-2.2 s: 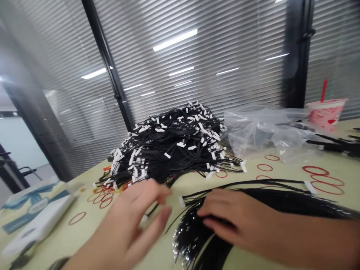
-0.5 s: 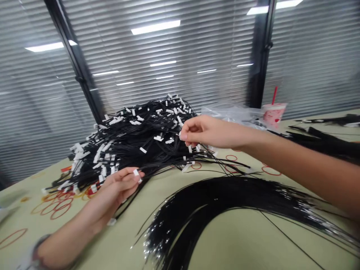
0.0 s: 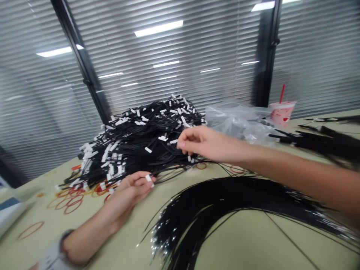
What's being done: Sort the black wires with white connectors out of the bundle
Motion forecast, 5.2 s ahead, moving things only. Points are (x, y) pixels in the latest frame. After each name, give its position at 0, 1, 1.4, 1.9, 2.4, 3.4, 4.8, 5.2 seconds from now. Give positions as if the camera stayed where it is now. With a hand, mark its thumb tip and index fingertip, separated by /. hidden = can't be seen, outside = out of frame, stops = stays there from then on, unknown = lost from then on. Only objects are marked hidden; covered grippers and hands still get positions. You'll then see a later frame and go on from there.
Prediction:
black wire harness with white connectors: (202, 161) (223, 177) (224, 177) stops
left hand: (155, 184)/(153, 174) (163, 196)/(162, 190) (165, 197)/(164, 190) (167, 199)/(165, 192) (168, 196)/(166, 189) (170, 200)/(167, 192) (168, 195)/(166, 188) (162, 199)/(164, 194)
right hand: (179, 150)/(181, 155) (176, 194)/(177, 200) (176, 192)/(177, 197) (174, 196)/(177, 202) (173, 193)/(172, 197) (175, 194)/(173, 201) (175, 194)/(170, 195) (183, 200)/(181, 205)

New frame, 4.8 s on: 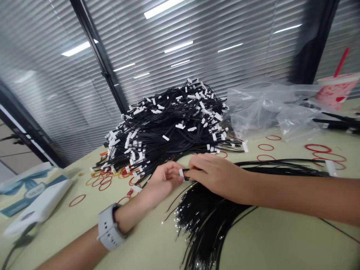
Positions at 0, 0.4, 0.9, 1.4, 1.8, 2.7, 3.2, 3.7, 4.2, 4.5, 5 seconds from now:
black wire harness with white connectors: (256, 162) (255, 164) (252, 164) (252, 165) (252, 163) (255, 164) (256, 165) (259, 164) (252, 164) (250, 165) (249, 165)
left hand: (188, 180)/(185, 173) (182, 183)/(183, 179) (182, 184)/(181, 178) (183, 185)/(181, 179) (185, 188)/(184, 181) (187, 183)/(184, 177) (189, 185)/(186, 179) (189, 185)/(187, 178) (185, 186)/(181, 179) stops
right hand: (195, 179)/(189, 180) (203, 186)/(201, 190) (195, 177)/(199, 184) (197, 179)/(197, 185) (196, 182)/(196, 188) (196, 180)/(198, 184) (195, 182)/(194, 187) (193, 189)/(193, 193) (197, 185)/(197, 191) (196, 181)/(201, 187) (196, 179)/(202, 186)

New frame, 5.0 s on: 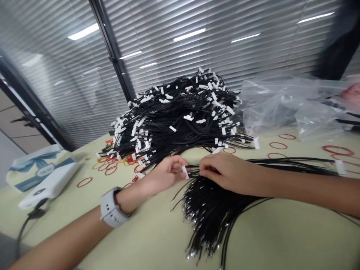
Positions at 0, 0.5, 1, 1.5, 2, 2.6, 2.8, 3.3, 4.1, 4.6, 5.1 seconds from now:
black wire harness with white connectors: (263, 160) (264, 160) (265, 160) (267, 160) (267, 160) (270, 159) (271, 158) (265, 155) stops
left hand: (190, 175)/(187, 169) (191, 177)/(189, 170) (191, 174)/(190, 167) (193, 174)/(190, 166) (194, 176)/(192, 169) (195, 180)/(196, 174) (196, 180)/(196, 178) (191, 171)/(192, 166) (189, 172)/(187, 165) (191, 173)/(187, 165) (192, 175)/(189, 168)
right hand: (203, 170)/(208, 177) (204, 167)/(208, 174) (202, 166)/(203, 172) (202, 165)/(197, 172) (205, 169)/(196, 160) (203, 170)/(196, 165) (205, 172)/(196, 169) (202, 172)/(198, 175) (202, 163)/(206, 170) (203, 160)/(209, 170) (202, 162)/(205, 170)

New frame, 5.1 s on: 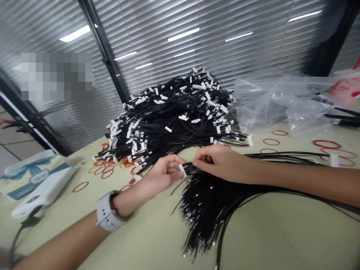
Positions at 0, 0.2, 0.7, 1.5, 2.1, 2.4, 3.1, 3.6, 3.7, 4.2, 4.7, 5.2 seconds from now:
left hand: (187, 175)/(185, 168) (188, 176)/(185, 168) (188, 176)/(185, 168) (190, 181)/(188, 174) (192, 176)/(190, 168) (191, 178)/(189, 170) (192, 181)/(191, 172) (193, 180)/(191, 173) (192, 180)/(190, 172) (192, 179)/(189, 172) (193, 180)/(191, 174) (200, 181)/(193, 176)
right hand: (196, 162)/(201, 169) (196, 164)/(202, 171) (196, 164)/(202, 171) (195, 169)/(199, 174) (192, 167)/(200, 169) (194, 168)/(200, 172) (192, 171)/(198, 173) (194, 172)/(200, 174) (194, 173)/(201, 175) (193, 172)/(201, 175) stops

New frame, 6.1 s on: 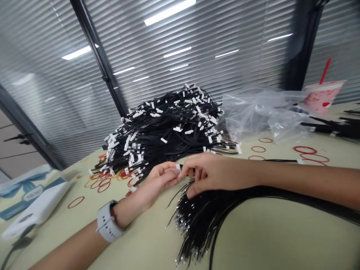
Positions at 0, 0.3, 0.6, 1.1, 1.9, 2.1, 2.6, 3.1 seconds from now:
black wire harness with white connectors: (245, 160) (247, 161) (245, 162) (238, 162) (232, 163) (232, 165) (231, 164) (234, 165)
left hand: (181, 170)/(182, 168) (182, 172)/(182, 168) (183, 172)/(183, 168) (177, 166)/(178, 165) (175, 165)/(172, 162) stops
right hand: (189, 190)/(186, 178) (193, 176)/(194, 176) (194, 169)/(198, 171) (196, 195)/(199, 195) (204, 174)/(201, 179) (203, 188)/(199, 192) (201, 173)/(198, 177) (190, 197)/(189, 191)

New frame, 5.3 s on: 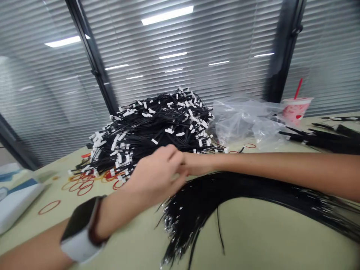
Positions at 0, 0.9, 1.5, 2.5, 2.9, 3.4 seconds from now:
black wire harness with white connectors: (219, 171) (213, 173) stops
left hand: (187, 174)/(184, 168) (171, 186)/(170, 187) stops

